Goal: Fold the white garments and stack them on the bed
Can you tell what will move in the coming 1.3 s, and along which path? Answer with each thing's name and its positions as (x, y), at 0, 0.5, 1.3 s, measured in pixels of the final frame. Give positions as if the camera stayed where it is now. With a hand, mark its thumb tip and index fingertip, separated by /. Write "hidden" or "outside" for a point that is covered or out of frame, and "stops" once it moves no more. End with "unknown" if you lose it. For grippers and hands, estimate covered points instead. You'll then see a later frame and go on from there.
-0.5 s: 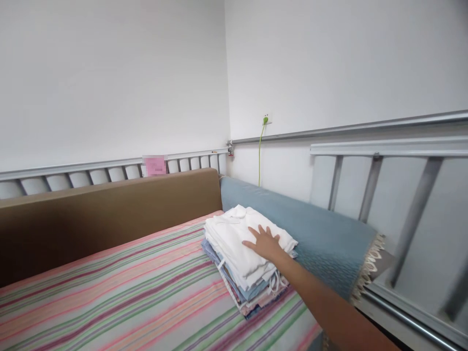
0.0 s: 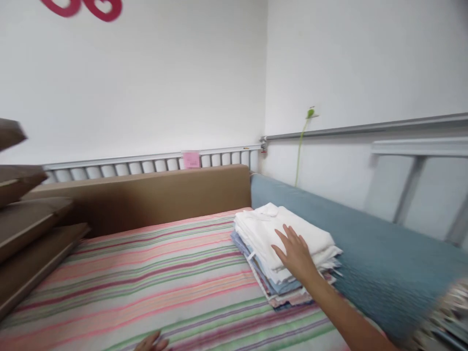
right hand: (272, 249)/(273, 235) outside/(230, 318) (220, 340)/(226, 283)

